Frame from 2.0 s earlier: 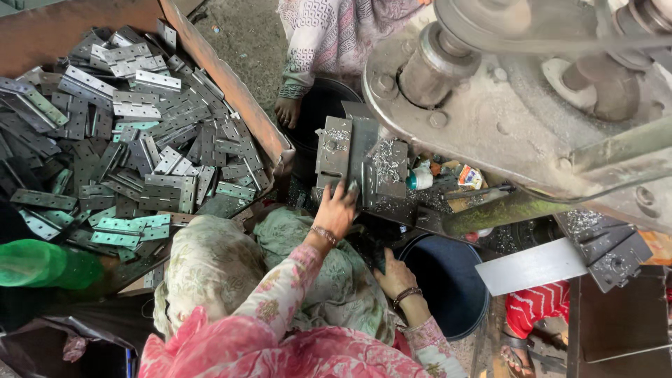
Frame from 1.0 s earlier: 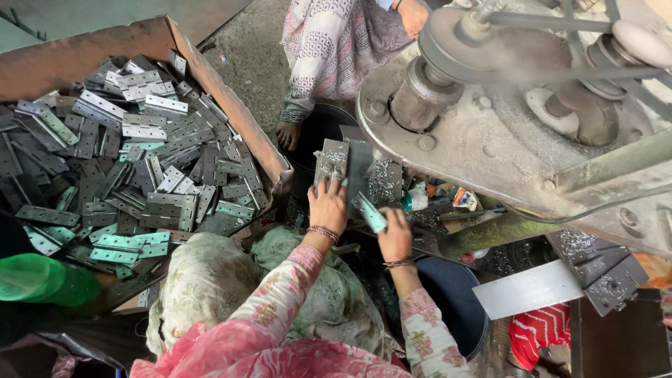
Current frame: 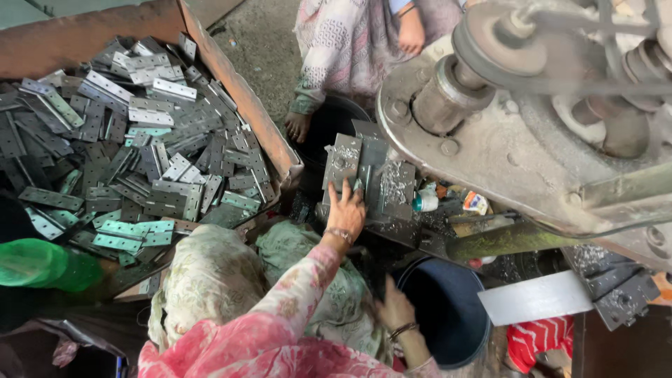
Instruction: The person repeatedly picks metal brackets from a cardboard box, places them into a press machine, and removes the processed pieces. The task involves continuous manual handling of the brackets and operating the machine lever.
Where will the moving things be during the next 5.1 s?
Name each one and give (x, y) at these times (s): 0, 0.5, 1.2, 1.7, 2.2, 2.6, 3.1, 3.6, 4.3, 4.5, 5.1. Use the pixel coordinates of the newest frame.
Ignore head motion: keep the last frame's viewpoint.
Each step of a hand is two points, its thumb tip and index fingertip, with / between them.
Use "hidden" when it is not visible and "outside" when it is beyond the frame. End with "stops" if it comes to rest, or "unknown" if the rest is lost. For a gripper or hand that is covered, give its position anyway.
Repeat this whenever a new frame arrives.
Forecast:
machine lever with green wrapped handle: (377, 288) (379, 286) (371, 287) (387, 269) (398, 271) (402, 274) (396, 272) (380, 274) (367, 274) (367, 277) (370, 279)
steel hinge bracket: (366, 185) (370, 172) (376, 155) (370, 159) (370, 159) (370, 159) (370, 159) (370, 159) (370, 159) (370, 159) (370, 146)
steel hinge bracket: hidden hidden hidden hidden (178, 190) (180, 190) (214, 191) (322, 163) (358, 197) (359, 193) (363, 182)
left hand: (364, 208)/(360, 197) (365, 193)/(363, 182) (373, 174)/(369, 168) (312, 177)/(312, 164) (197, 199)/(194, 179) (203, 206)/(199, 183) (217, 205)/(226, 181) (329, 178)/(325, 151) (354, 221)/(357, 206) (358, 212)/(360, 200) (361, 212)/(366, 197)
right hand: (370, 301)/(382, 270) (371, 299)/(384, 273) (368, 298)/(382, 273) (388, 287)/(399, 266) (398, 289)/(410, 265) (402, 293)/(417, 269) (398, 291)/(411, 271) (377, 291)/(390, 272) (367, 291)/(381, 271) (364, 296)/(378, 276) (367, 296)/(383, 266)

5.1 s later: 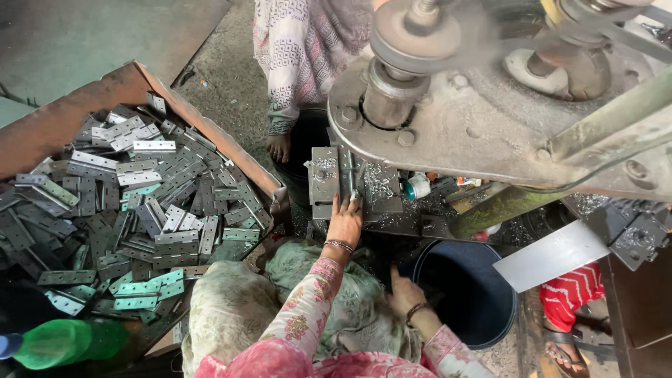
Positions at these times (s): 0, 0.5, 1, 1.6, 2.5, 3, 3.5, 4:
steel hinge bracket: (352, 185) (352, 180) (351, 172) (352, 160) (357, 211) (388, 230) (355, 209) (353, 188)
left hand: (357, 214)/(359, 198) (356, 205)/(353, 192) (351, 195)/(349, 188) (351, 180)/(350, 173) (353, 238)/(353, 222) (358, 234)/(359, 218) (357, 221)/(350, 206) (366, 204)/(353, 195)
right hand: (385, 293)/(394, 260) (384, 298)/(390, 268) (385, 296)/(392, 267) (383, 296)/(394, 266) (387, 287)/(394, 259) (387, 237)/(396, 216) (372, 229)/(361, 203) (399, 296)/(402, 257)

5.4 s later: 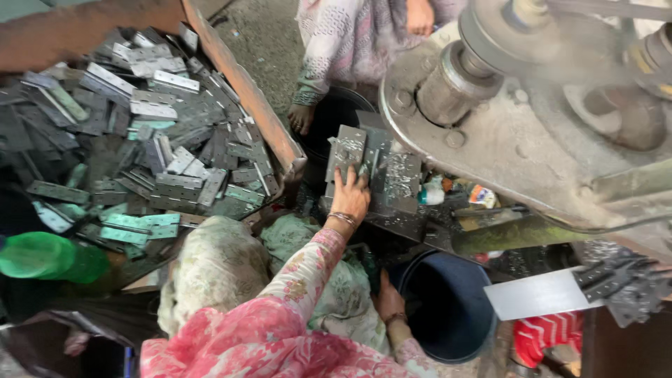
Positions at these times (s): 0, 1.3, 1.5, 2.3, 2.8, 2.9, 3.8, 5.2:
machine lever with green wrapped handle: (372, 275) (390, 267) (392, 261) (409, 272) (388, 266) (385, 266) (381, 271) (374, 279)
steel hinge bracket: (373, 168) (377, 149) (377, 149) (377, 149) (377, 149) (377, 149) (370, 142) hidden
steel hinge bracket: hidden hidden hidden (148, 185) (238, 155) (292, 160) (367, 182) (374, 161)
left hand: (369, 193)/(364, 186) (346, 192)/(353, 179) (273, 174)/(276, 159) (181, 191)/(160, 171) (242, 173)/(257, 149) (279, 180)/(297, 153) (373, 209)/(364, 199) (369, 180)/(366, 173)
right hand: (372, 288)/(387, 258) (386, 282)/(400, 257) (392, 278)/(405, 253) (409, 289)/(422, 264) (389, 285)/(400, 261) (385, 285)/(397, 261) (382, 285)/(395, 257) (377, 288)/(393, 258)

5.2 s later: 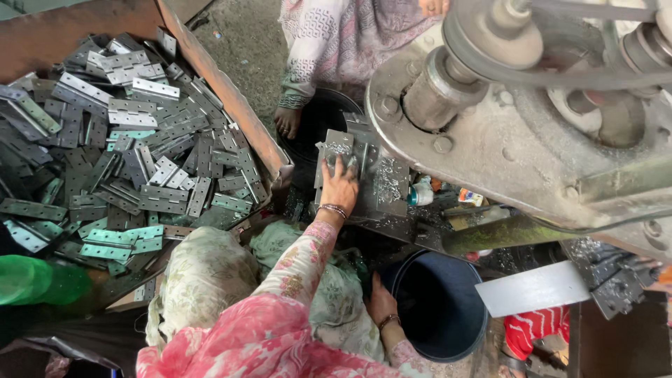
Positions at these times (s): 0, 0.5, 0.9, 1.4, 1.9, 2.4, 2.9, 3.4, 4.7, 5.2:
machine lever with green wrapped handle: (366, 281) (366, 282) (372, 273) (370, 263) (384, 281) (374, 261) (372, 276) (374, 271) (389, 253) (392, 256)
steel hinge bracket: (362, 163) (366, 151) (361, 178) (361, 201) (385, 200) (357, 186) (360, 177) (362, 165) (363, 153) (363, 153)
left hand: (358, 182)/(355, 176) (360, 169)/(358, 164) (355, 200)/(350, 190) (349, 224)/(352, 206) (353, 196)/(355, 178) (361, 206)/(352, 194) (353, 200)/(353, 186) (356, 187)/(353, 178) (213, 195)/(214, 194) (169, 213)/(172, 197)
right hand: (370, 291)/(385, 259) (363, 295)/(378, 266) (372, 288)/(383, 261) (367, 272)/(381, 247) (384, 210)/(395, 197) (368, 264)/(377, 237) (365, 292)/(379, 262) (365, 292)/(377, 266) (390, 271)/(402, 244) (393, 276)/(404, 248)

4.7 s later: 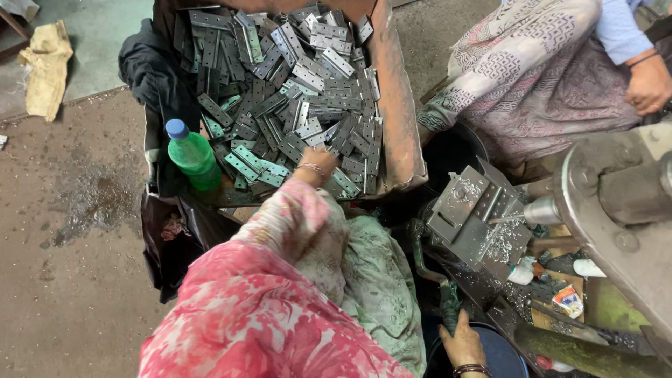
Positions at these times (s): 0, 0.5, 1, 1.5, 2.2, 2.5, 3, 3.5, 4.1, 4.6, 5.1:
machine lever with green wrapped handle: (449, 309) (451, 313) (438, 312) (428, 315) (421, 320) (418, 320) (419, 320) (419, 321) (432, 314) (436, 311) (446, 342)
steel hinge bracket: (491, 204) (491, 204) (491, 204) (491, 204) (495, 197) (502, 189) hidden hidden hidden hidden hidden
steel hinge bracket: hidden (282, 161) (424, 182) (449, 236) (454, 226) (462, 221) (473, 208) (481, 202) (448, 239) (452, 237) (487, 265)
left hand: (332, 170)/(332, 169) (293, 165)/(302, 154) (422, 192)/(445, 174) (450, 269)/(451, 246) (452, 250)/(452, 233) (462, 244)/(458, 232) (463, 228)/(462, 221) (474, 221)/(477, 210) (433, 261)/(440, 248) (438, 257)/(445, 243) (462, 251)/(471, 244)
right hand: (441, 326)/(466, 308) (442, 332)/(466, 313) (429, 328)/(449, 312) (420, 328)/(443, 309) (407, 330)/(436, 312) (412, 331)/(439, 312) (415, 326)/(442, 308) (407, 332)/(435, 309) (421, 325)/(443, 310) (423, 318)/(444, 307) (494, 278)/(497, 277)

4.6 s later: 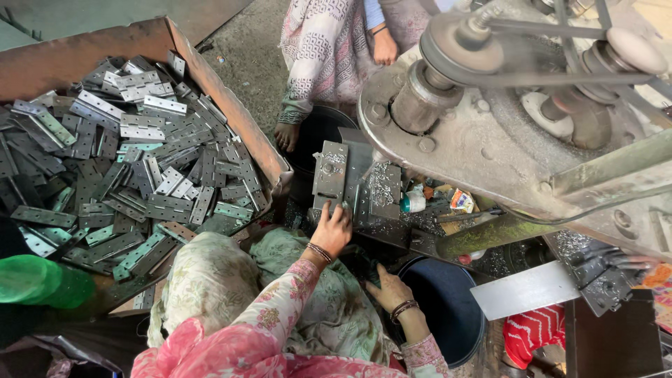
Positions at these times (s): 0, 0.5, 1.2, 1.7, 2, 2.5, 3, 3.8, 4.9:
machine lever with green wrapped handle: (371, 273) (387, 294) (376, 270) (373, 285) (365, 288) (366, 290) (366, 290) (388, 270) (371, 276)
steel hinge bracket: (356, 204) (391, 209) (356, 193) (356, 187) (355, 181) (357, 170) (361, 163) stops
steel hinge bracket: hidden hidden hidden hidden hidden hidden hidden (122, 249) (354, 202)
left hand: (347, 228)/(348, 213) (360, 212)/(364, 203) (356, 216)/(349, 205) (351, 209)/(349, 197) (351, 202)/(349, 191) (351, 194)/(350, 185) (355, 187)/(353, 178) (148, 252)/(144, 245) (359, 233)/(358, 214)
right hand: (368, 285)/(380, 265) (394, 219)/(397, 216) (371, 276)/(381, 252) (362, 304)/(374, 272) (365, 300)/(379, 271) (368, 300)/(381, 271) (365, 302)/(378, 275) (391, 289)/(403, 262) (372, 293)/(383, 265)

